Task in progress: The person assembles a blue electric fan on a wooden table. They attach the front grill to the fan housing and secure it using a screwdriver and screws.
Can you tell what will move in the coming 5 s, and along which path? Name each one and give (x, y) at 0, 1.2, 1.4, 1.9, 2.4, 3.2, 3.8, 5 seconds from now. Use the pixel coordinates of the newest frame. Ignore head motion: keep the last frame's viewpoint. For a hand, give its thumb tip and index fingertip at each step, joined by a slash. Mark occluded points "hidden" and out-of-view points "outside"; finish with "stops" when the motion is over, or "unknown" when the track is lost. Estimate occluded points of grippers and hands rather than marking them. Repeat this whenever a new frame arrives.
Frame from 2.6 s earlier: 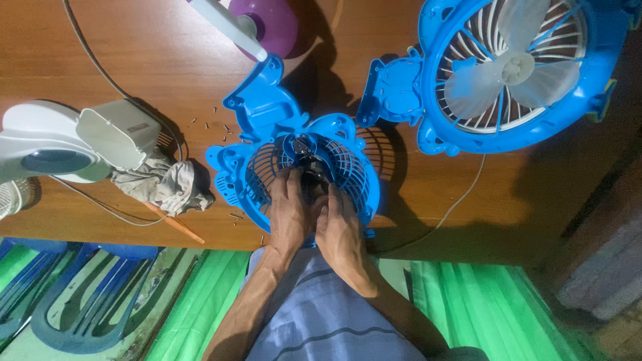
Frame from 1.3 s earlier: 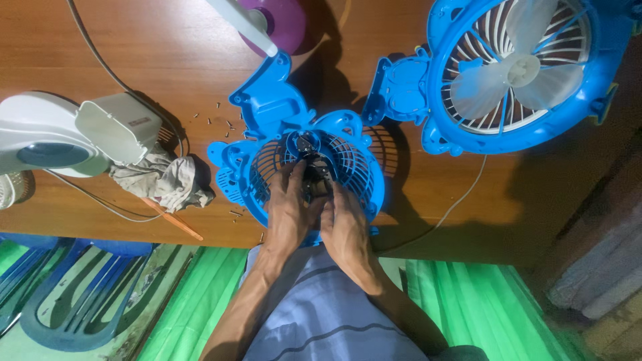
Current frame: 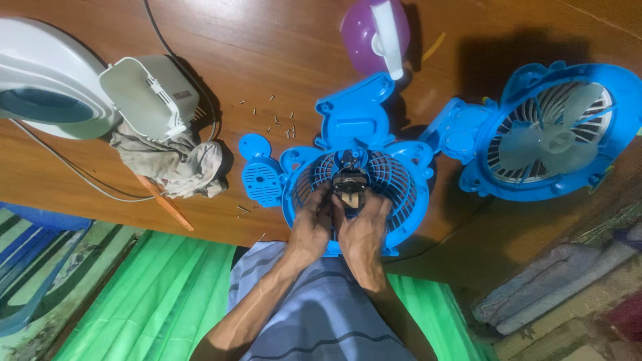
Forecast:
blue fan housing with rear grill: (354, 191) (358, 176) (354, 179) (372, 182) stops
black metal fan motor: (349, 189) (352, 174) (349, 180) (353, 197) (349, 194) hidden hidden hidden
small blue slotted motor cover: (261, 172) (261, 172) (261, 172) (266, 161) (257, 143) (378, 178) (371, 156) (370, 157)
left hand: (324, 209)/(328, 182) (335, 187)/(338, 173) (323, 201)/(327, 173) (287, 179)/(256, 162) (285, 162)/(251, 148) (378, 212)/(350, 177) (368, 175)/(353, 153) (351, 177)/(358, 153)
right hand: (334, 200)/(366, 189) (348, 187)/(373, 168) (345, 192)/(370, 171) (356, 217)/(366, 203) (343, 236)/(356, 219) (388, 215)/(401, 190) (388, 191)/(403, 173) (351, 183)/(405, 162)

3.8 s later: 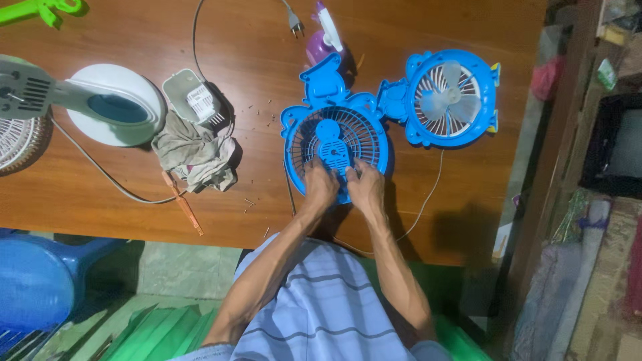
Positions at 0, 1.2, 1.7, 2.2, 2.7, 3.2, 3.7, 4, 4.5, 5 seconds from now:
left hand: (334, 169)/(320, 157) (321, 172)/(324, 158) (322, 172)/(320, 153) (321, 173)/(320, 155) (331, 166)/(319, 156) (335, 163)/(323, 153) (336, 161)/(324, 152) (334, 163)/(322, 153) (334, 164)/(324, 153) (325, 156)/(316, 147)
right hand: (349, 168)/(357, 158) (321, 170)/(357, 149) (323, 172)/(359, 154) (324, 173)/(357, 155) (332, 176)/(355, 155) (355, 167)/(355, 153) (347, 158)/(351, 146) (340, 154)/(337, 150) (349, 151)/(347, 147) (367, 169)/(362, 159)

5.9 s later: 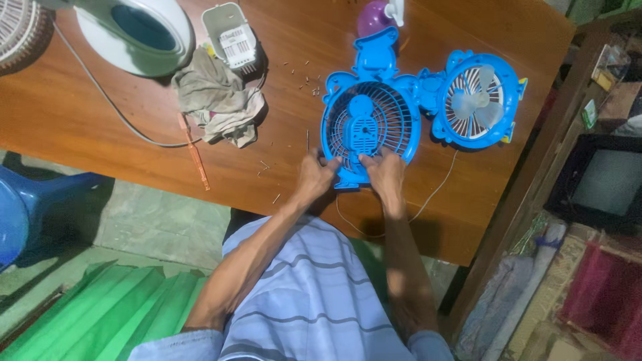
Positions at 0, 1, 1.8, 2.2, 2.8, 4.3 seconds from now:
blue fan housing with rear grill: (370, 124) (367, 128) (364, 140) (367, 133) (360, 130) (356, 133)
small blue slotted motor cover: (362, 127) (364, 128) (436, 154) (453, 154) (459, 143) (445, 137)
left hand: (338, 160)/(330, 152) (330, 161)/(325, 160) (362, 161)/(352, 147) (370, 157)/(360, 137) (369, 156)/(354, 136) (357, 143)/(353, 139)
right hand: (362, 157)/(371, 153) (349, 147)/(371, 140) (435, 178)/(427, 154) (461, 177)/(444, 148) (466, 167)/(438, 140) (461, 159)/(432, 130)

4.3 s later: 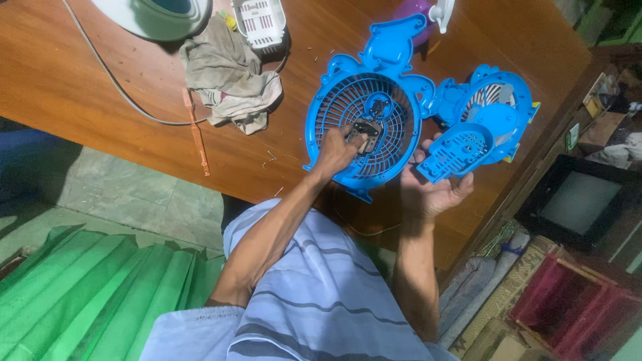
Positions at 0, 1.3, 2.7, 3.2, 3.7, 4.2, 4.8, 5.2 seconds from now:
blue fan housing with rear grill: (365, 125) (375, 135) (385, 122) (385, 123) stops
black metal fan motor: (364, 135) (371, 135) (376, 126) (374, 125) (391, 134) hidden hidden hidden
small blue slotted motor cover: (461, 148) (465, 156) (301, 120) (297, 117) (369, 144) (407, 142) (394, 128) (395, 126)
left hand: (364, 136)/(359, 131) (377, 152)/(350, 129) (321, 128)/(315, 133) (317, 126)/(313, 127) (383, 145)/(375, 134) (383, 121)/(371, 111) (373, 130)/(367, 115) (371, 127)/(364, 113)
right hand: (475, 174)/(448, 138) (473, 180)/(453, 150) (364, 131)/(383, 135) (362, 128)/(387, 122) (357, 184)/(390, 148) (377, 156)/(410, 152) (365, 150)/(396, 146) (365, 152)/(399, 140)

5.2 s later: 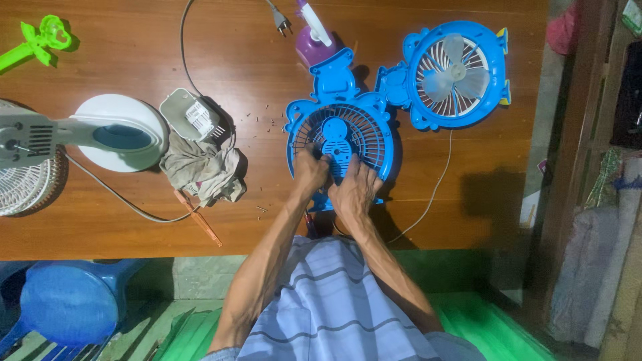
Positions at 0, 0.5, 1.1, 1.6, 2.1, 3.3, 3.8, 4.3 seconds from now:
blue fan housing with rear grill: (340, 146) (340, 146) (340, 146) (338, 148) (313, 194) stops
small blue slotted motor cover: (337, 147) (335, 145) (335, 147) (334, 147) (310, 187) stops
screwdriver with purple handle: (309, 221) (309, 221) (309, 221) (309, 221) (309, 221) (302, 215) (335, 226) (339, 204)
left hand: (327, 155)/(319, 145) (327, 156)/(324, 150) (327, 154)/(321, 147) (327, 151)/(318, 143) (260, 187)/(259, 180) (275, 198)/(276, 195) (285, 182)/(290, 179) (283, 172)/(287, 172)
right hand: (331, 179)/(356, 154) (341, 179)/(354, 154) (369, 164)/(382, 150) (383, 168)/(396, 149) (343, 193)/(344, 185) (304, 231)/(310, 223) (337, 242)/(342, 230) (350, 226)/(352, 213)

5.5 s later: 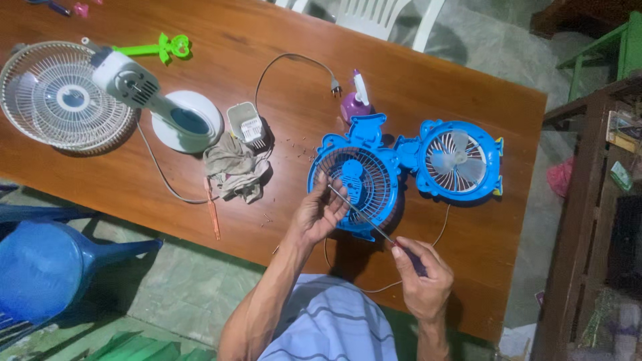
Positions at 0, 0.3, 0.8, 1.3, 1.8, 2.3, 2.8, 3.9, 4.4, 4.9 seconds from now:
screwdriver with purple handle: (384, 236) (378, 233) (380, 228) (380, 227) (379, 226) (380, 226) (380, 211) (389, 174) (386, 161) (386, 162)
left hand: (321, 179)/(328, 182) (320, 181)/(329, 184) (320, 180)/(332, 186) (322, 180)/(331, 185) (320, 180)/(331, 186) (322, 181)/(332, 187) (327, 181)/(335, 186) (350, 195)/(327, 174) (360, 200)/(331, 179) (358, 201)/(331, 181)
right hand: (396, 249)/(401, 238) (394, 248)/(397, 238) (393, 243)/(399, 234) (392, 244)/(398, 235) (394, 242)/(400, 234) (391, 243)/(397, 233) (394, 223)/(407, 212) (397, 179)/(409, 167) (386, 162)/(394, 150) (383, 163)/(389, 152)

